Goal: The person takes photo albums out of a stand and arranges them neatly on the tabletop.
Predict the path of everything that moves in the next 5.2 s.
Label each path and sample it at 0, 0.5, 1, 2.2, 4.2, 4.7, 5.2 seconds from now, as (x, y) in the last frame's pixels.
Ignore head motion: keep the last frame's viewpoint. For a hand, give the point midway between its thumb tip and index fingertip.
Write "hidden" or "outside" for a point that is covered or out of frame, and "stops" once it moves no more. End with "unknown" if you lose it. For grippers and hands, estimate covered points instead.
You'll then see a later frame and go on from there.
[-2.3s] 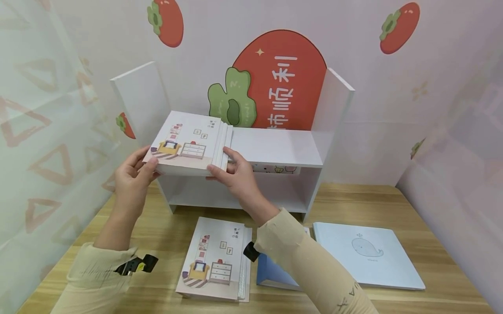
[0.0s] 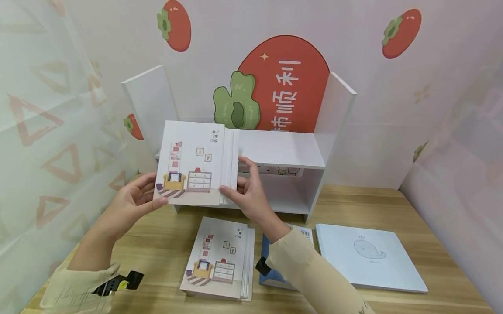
stack of illustrated photo albums: (196, 164) (199, 176) (193, 186) (165, 207) (152, 233) (152, 238) hidden
left hand: (164, 187) (164, 196) (156, 204) (128, 225) unknown
right hand: (229, 171) (226, 178) (219, 186) (190, 205) (179, 231) (180, 235) unknown

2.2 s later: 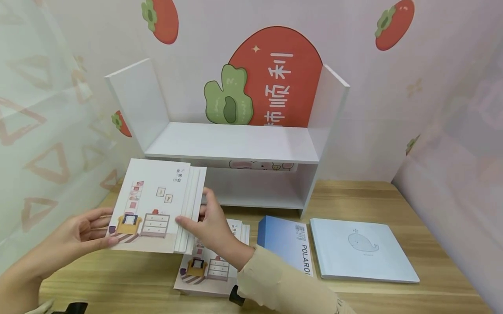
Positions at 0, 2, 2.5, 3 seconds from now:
stack of illustrated photo albums: (156, 207) (143, 234) (144, 239) hidden
right hand: (182, 204) (171, 231) (173, 235) unknown

